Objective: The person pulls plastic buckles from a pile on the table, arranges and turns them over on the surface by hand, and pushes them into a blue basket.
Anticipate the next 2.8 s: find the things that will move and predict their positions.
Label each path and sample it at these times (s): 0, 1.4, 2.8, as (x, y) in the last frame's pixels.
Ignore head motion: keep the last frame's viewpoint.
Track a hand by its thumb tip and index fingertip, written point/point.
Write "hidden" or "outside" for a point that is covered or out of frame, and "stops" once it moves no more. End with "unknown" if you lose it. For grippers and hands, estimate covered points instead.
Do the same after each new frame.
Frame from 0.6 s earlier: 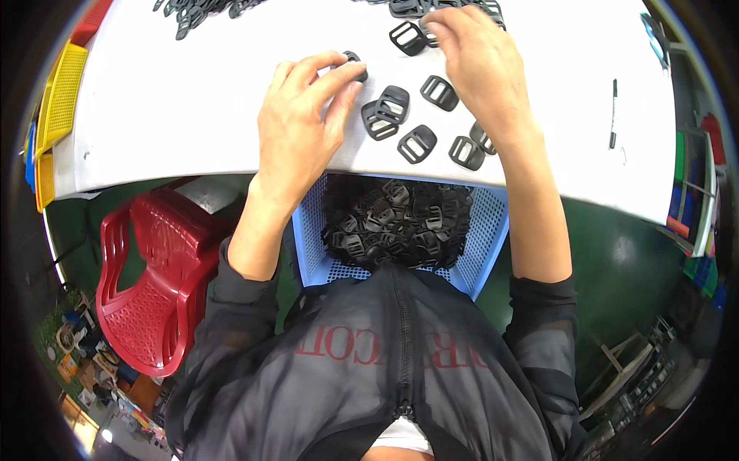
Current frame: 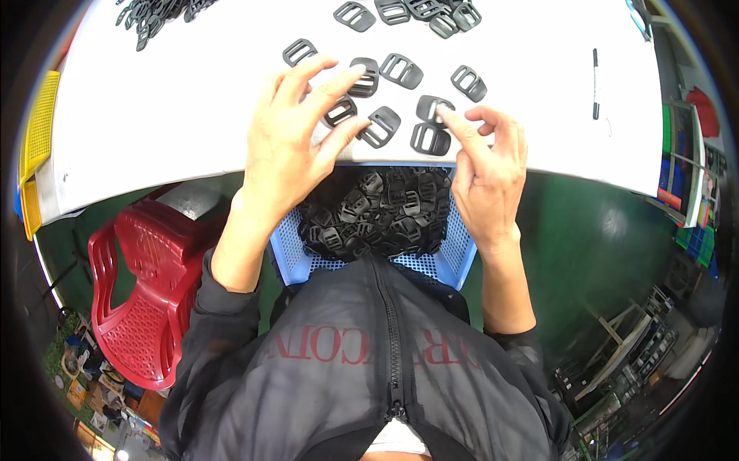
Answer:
left hand: (350, 117)/(359, 72) (381, 47)/(382, 23) (418, 25)/(425, 9)
right hand: (472, 145)/(453, 109) (438, 66)/(434, 44) (480, 50)/(486, 37)

